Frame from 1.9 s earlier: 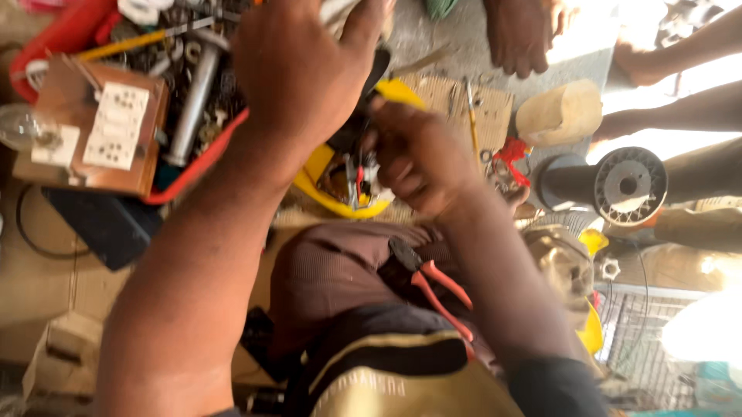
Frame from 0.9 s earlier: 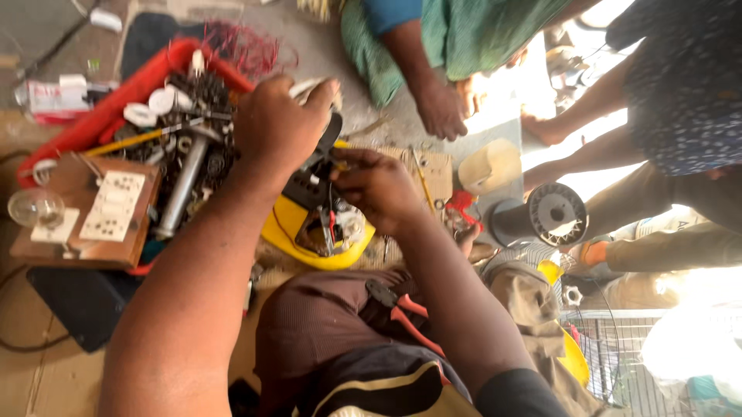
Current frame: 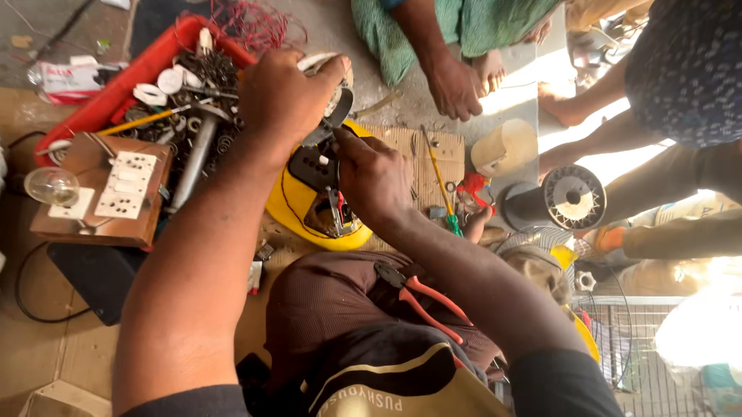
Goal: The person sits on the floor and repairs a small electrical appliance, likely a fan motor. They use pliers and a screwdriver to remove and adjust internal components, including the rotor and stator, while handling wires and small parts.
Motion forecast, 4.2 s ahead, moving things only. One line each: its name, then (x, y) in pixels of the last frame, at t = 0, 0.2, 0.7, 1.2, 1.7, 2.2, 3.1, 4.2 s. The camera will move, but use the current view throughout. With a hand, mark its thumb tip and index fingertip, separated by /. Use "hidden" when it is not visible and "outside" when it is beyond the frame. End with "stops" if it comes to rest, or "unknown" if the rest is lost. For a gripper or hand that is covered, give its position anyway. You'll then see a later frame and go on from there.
round white and metal fan motor housing: (325, 95) (331, 76) (313, 98) (316, 102) (325, 101) (336, 102) (331, 74) (338, 88)
small thin yellow screwdriver: hidden hidden (362, 131) (359, 133) (346, 124) hidden hidden hidden
left hand: (344, 64)/(314, 73) (347, 51)/(319, 47) (336, 58)/(321, 74) (340, 60)/(331, 70) (339, 71)/(316, 86) (344, 62)/(330, 63) (330, 52)/(318, 53) (323, 69)/(321, 67)
right hand: (345, 146)/(346, 139) (350, 129)/(347, 136) (346, 136)/(350, 116) (345, 134)/(345, 117) (354, 123)/(346, 124) (354, 123)/(345, 118) (334, 130)/(328, 109) (336, 132)/(335, 105)

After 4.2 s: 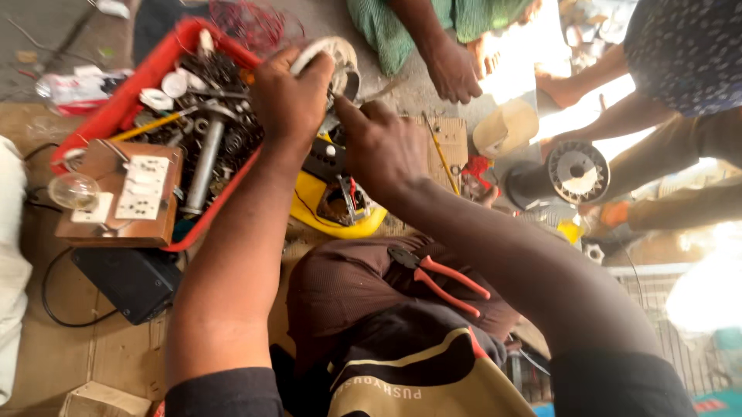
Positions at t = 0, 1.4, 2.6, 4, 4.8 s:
round white and metal fan motor housing: (333, 74) (298, 69) (288, 73) (226, 89) (268, 105)
right hand: (338, 118)/(335, 90) (343, 124)/(334, 92) (328, 117)/(323, 92) (401, 223)/(394, 213) (381, 210)/(393, 209)

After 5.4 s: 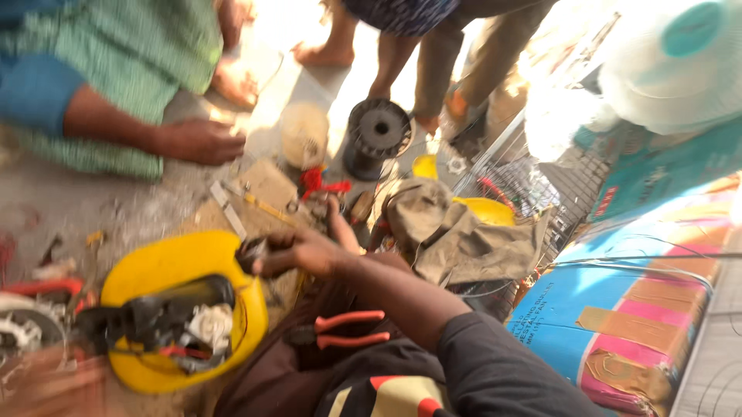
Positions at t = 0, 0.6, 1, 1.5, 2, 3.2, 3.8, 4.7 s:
round white and metal fan motor housing: (26, 342) (26, 342) (26, 342) (26, 342) (26, 342) (9, 349) (17, 328) (23, 328)
metal rotor with shaft: (254, 255) (239, 313) (208, 297) (226, 314) (199, 313) outside hidden outside
left hand: (148, 325)/(140, 318) (216, 293)/(227, 293) (209, 291)/(231, 273) (169, 296)/(206, 289) (197, 288)/(198, 283) outside outside outside
right hand: (258, 269)/(248, 258) (294, 241)/(273, 236) (200, 299)/(222, 238) (231, 249)/(234, 257) (240, 322)/(225, 282) (233, 310)/(219, 269) (168, 353)/(127, 325) (155, 341)/(121, 309)

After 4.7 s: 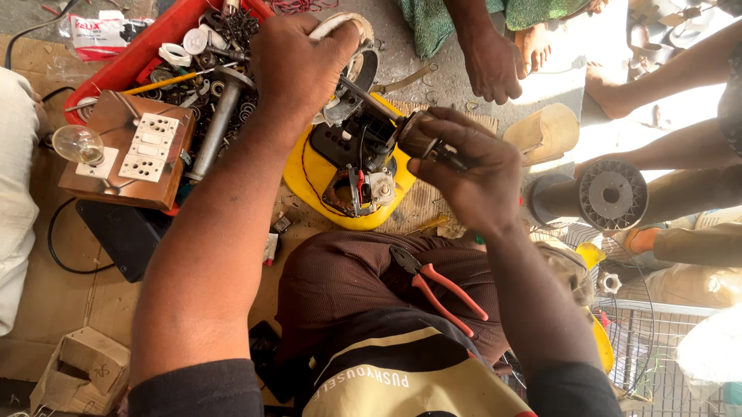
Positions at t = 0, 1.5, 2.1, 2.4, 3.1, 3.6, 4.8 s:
round white and metal fan motor housing: (349, 67) (352, 48) (352, 49) (351, 51) (351, 50) (346, 69) (343, 74)
metal rotor with shaft: (417, 134) (363, 96) (360, 98) (361, 97) (360, 94) (374, 94) (368, 108)
left hand: (352, 26)/(340, 28) (359, 24)/(348, 40) (356, 25)/(349, 36) (356, 25)/(347, 38) (353, 25)/(341, 36) (364, 98)/(336, 26) (340, 116)/(305, 56)
right hand: (411, 166)/(421, 126) (427, 148)/(409, 162) (422, 143)/(406, 160) (421, 143)/(405, 160) (342, 125)/(372, 62) (364, 124)/(380, 71) (364, 133)/(378, 84)

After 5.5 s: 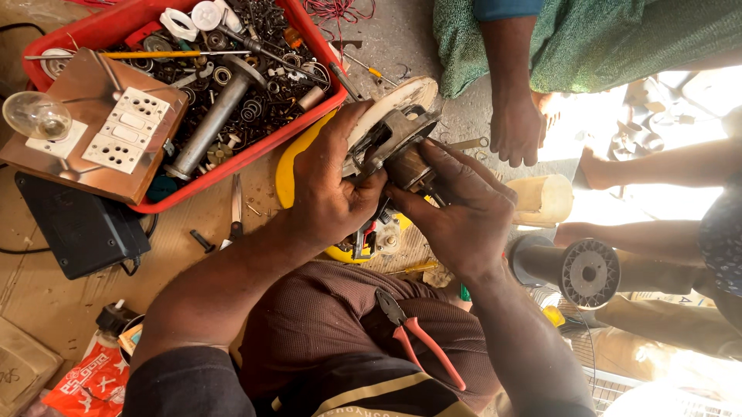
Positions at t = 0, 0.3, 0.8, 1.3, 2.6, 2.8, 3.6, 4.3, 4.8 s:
round white and metal fan motor housing: (392, 125) (390, 125) (395, 128) (394, 123) (409, 117) (407, 114) (406, 106) stops
metal rotor with shaft: (408, 167) (409, 166) (412, 167) (416, 163) (420, 161) (415, 157) (419, 149) stops
left hand: (378, 163)/(359, 102) (377, 162)/(361, 102) (378, 163)/(363, 105) (408, 178)/(400, 66) (425, 101)/(415, 116) (424, 101)/(415, 116) (418, 92)/(406, 108) (414, 89)/(399, 111) (412, 87)/(400, 111)
right hand: (394, 194)/(425, 145) (395, 196)/(427, 143) (401, 197)/(427, 145) (404, 191)/(422, 135) (403, 194)/(444, 140) (437, 157)/(423, 156) (481, 182)/(451, 214) (490, 179)/(460, 209) (467, 193)/(481, 177)

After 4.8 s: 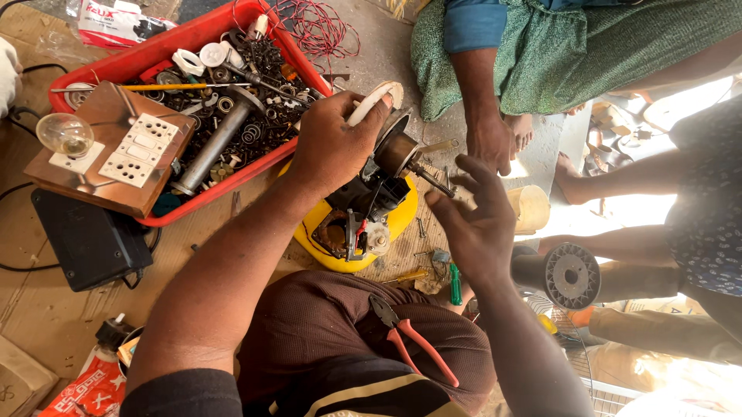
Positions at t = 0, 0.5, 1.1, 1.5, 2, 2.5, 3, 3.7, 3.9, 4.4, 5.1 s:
round white and metal fan motor housing: (380, 116) (381, 116) (381, 116) (379, 116) (378, 116) (379, 117) (378, 118) (373, 130) (376, 129) (378, 140) (378, 140)
metal rotor with shaft: (397, 154) (398, 153) (396, 155) (395, 153) (395, 154) (394, 154) (394, 155) (469, 219) (548, 244) (438, 242) (427, 247)
left hand: (386, 104)/(378, 124) (386, 102)/(375, 126) (383, 103)/(375, 123) (383, 103)/(376, 123) (382, 103)/(373, 123) (383, 102)/(375, 117) (381, 102)/(376, 118) (378, 105)/(375, 118) (380, 105)/(376, 118) (321, 158)/(303, 120) (326, 230)/(330, 241)
right hand: (436, 188)/(449, 176) (434, 189)/(440, 182) (458, 178)/(434, 204) (456, 178)/(433, 206) (434, 193)/(440, 186) (442, 184)/(431, 204) (383, 187)/(414, 131) (473, 235)/(487, 202) (569, 252)/(544, 228) (444, 233)/(439, 237) (388, 244)/(390, 231)

